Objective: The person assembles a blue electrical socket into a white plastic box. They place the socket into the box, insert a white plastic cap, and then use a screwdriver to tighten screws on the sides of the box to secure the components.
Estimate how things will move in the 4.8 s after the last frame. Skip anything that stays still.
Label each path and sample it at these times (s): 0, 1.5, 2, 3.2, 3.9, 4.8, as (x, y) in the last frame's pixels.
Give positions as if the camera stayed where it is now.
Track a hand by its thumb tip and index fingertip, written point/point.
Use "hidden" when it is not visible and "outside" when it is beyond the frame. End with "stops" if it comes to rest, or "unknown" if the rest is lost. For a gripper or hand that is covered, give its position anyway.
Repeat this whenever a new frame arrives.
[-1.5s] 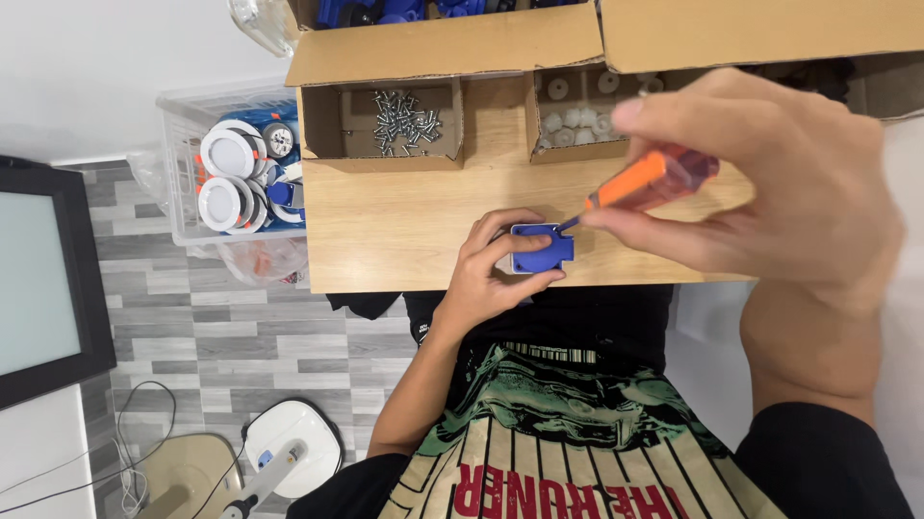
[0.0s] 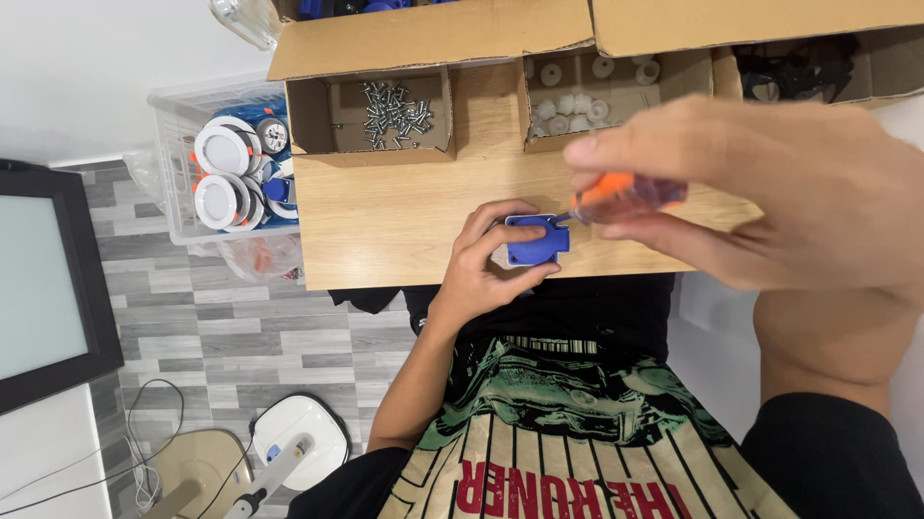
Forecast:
orange-handled screwdriver: (614, 199) (618, 222) (592, 226) (585, 205) (579, 161) (459, 92)
left hand: (557, 269)/(543, 232) (557, 269)/(541, 232) (558, 268)/(534, 234) (567, 254)/(533, 226) (572, 255)/(540, 234) (560, 253)/(540, 230)
right hand: (630, 228)/(579, 146) (667, 218)/(579, 174) (516, 208)/(547, 159) (531, 214)/(580, 159) (613, 171)/(706, 127) (476, 102)/(490, 60)

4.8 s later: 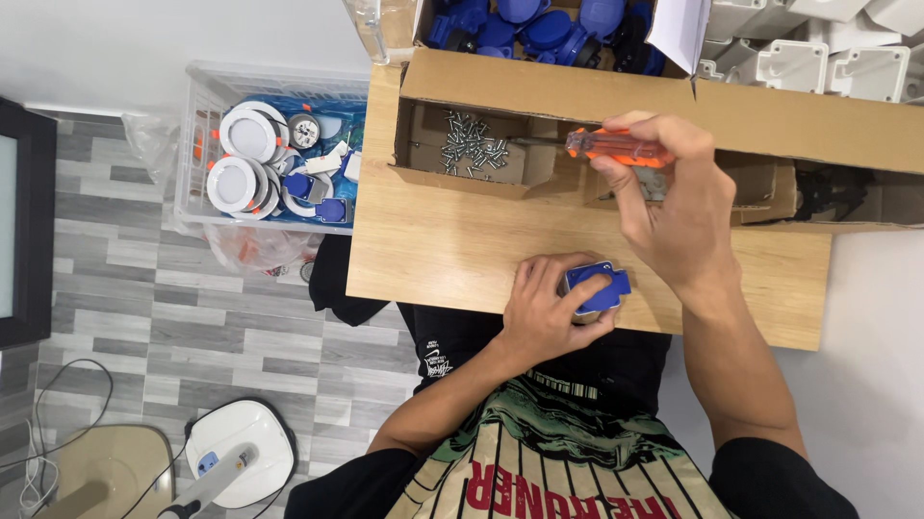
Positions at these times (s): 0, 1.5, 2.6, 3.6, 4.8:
orange-handled screwdriver: (595, 146) (675, 360) (672, 375) (866, 350) (796, 331)
small metal screw: hidden (526, 340) (539, 348) (687, 372) (682, 368)
left hand: (614, 301)/(608, 277) (516, 339)/(517, 331) (530, 350)/(533, 343) (618, 335)/(638, 286) (599, 327)/(629, 279)
right hand: (603, 156)/(640, 127) (735, 381)/(769, 372) (716, 396)/(753, 387) (884, 344)/outside (726, 328)/(847, 274)

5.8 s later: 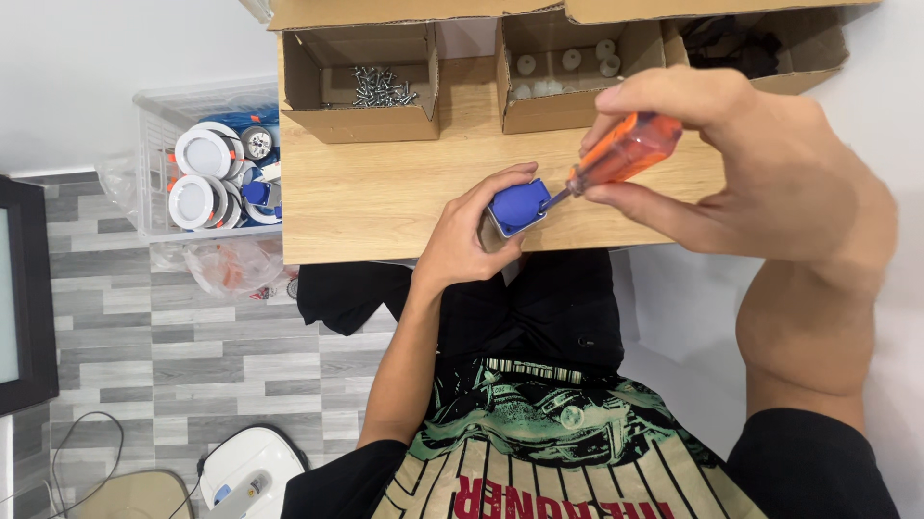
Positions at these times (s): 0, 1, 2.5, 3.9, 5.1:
orange-handled screwdriver: (614, 159) (606, 151) (597, 156) (601, 145) (674, 218)
left hand: (518, 238)/(532, 179) (519, 238)/(531, 178) (521, 238)/(533, 179) (519, 239)/(533, 177) (552, 232)/(510, 178)
right hand: (595, 189)/(610, 104) (560, 180)/(596, 83) (562, 188)/(580, 93) (596, 172)/(601, 85) (708, 263)/(690, 188)

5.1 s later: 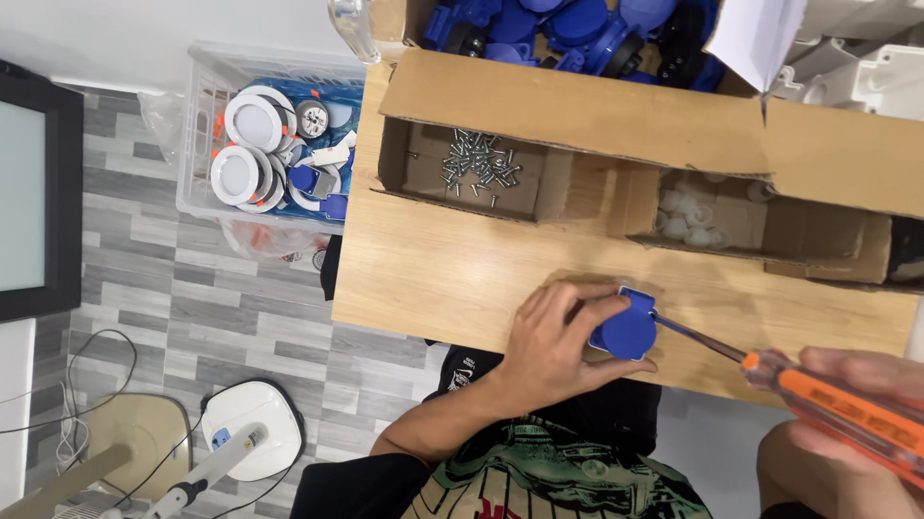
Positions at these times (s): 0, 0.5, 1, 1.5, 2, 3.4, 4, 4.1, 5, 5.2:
orange-handled screwdriver: (794, 382) (825, 399) (693, 231) (630, 192) (702, 243) (763, 485) outside outside outside outside
blue socket in white box: (625, 327) (633, 332) (637, 329) (639, 325) (636, 326) (634, 343) (634, 343) (634, 343) (636, 369) (636, 370)
small metal screw: hidden hidden hidden hidden (532, 171) (580, 432) hidden hidden outside outside
left hand: (652, 372)/(620, 300) (656, 374)/(631, 305) (658, 374)/(633, 305) (659, 373)/(635, 300) (661, 382)/(634, 302) (569, 421)/(573, 417) (646, 504)/(649, 499) outside/(669, 515) (657, 393)/(664, 334) (662, 402)/(663, 337)
right hand: (820, 445)/(832, 365) (863, 409)/(834, 389) (713, 267)/(736, 217) (645, 214)/(695, 226) (717, 273)/(817, 289) (821, 518)/outside outside outside outside outside

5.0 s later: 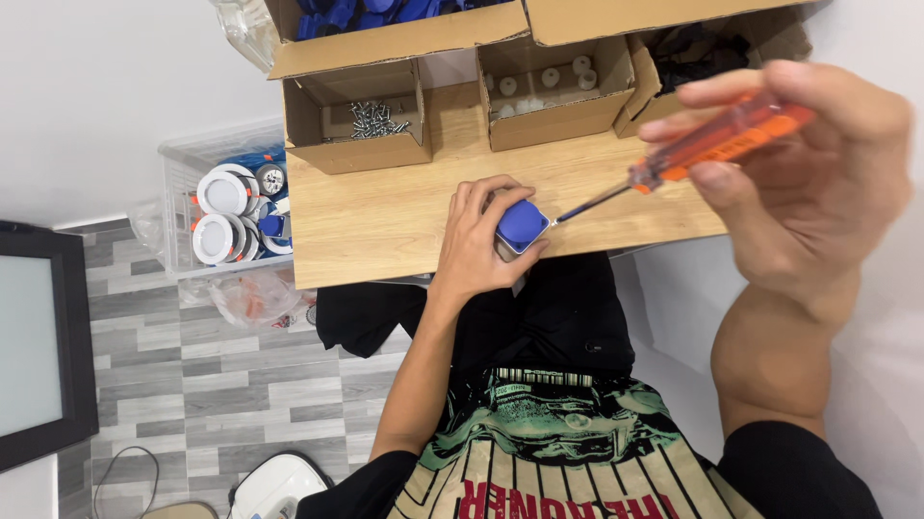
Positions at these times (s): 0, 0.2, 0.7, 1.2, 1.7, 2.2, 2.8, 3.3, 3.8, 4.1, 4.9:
orange-handled screwdriver: (681, 156) (644, 148) (606, 146) (604, 149) (601, 156) (595, 152) (593, 152) (583, 155) (578, 162) (580, 155) (591, 169)
left hand: (547, 243)/(531, 191) (552, 247)/(531, 194) (522, 262)/(535, 200) stops
right hand: (708, 156)/(778, 77) (664, 152)/(710, 78) (569, 164)/(626, 68) (603, 173)/(619, 75) (562, 190)/(597, 88) (558, 186)/(599, 86) (577, 176)/(591, 83) (570, 172)/(574, 95) (535, 193)/(578, 111) (540, 184)/(576, 93) (517, 181)/(579, 114)

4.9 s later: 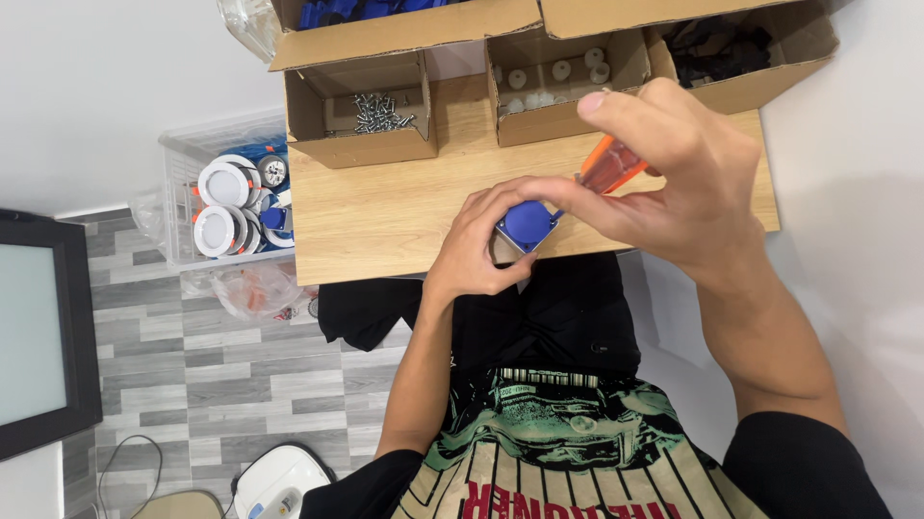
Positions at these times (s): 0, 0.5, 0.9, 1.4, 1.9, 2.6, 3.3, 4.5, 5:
orange-handled screwdriver: (603, 170) (596, 157) (600, 167) (605, 178) (605, 167) (608, 169) (598, 166) (594, 144) (634, 152)
left hand: (527, 261)/(541, 198) (530, 264)/(544, 200) (529, 261)/(541, 198) (529, 264)/(544, 202) (529, 261)/(541, 197) (528, 262)/(545, 199) (532, 261)/(545, 200) (562, 250)/(521, 194) (560, 240)/(519, 194)
right hand: (525, 181)/(592, 112) (564, 171)/(571, 101) (515, 177)/(582, 102) (601, 198)/(591, 118) (524, 186)/(581, 109) (546, 185)/(586, 109) (564, 187)/(569, 119) (563, 159)/(600, 79) (634, 183)/(662, 68)

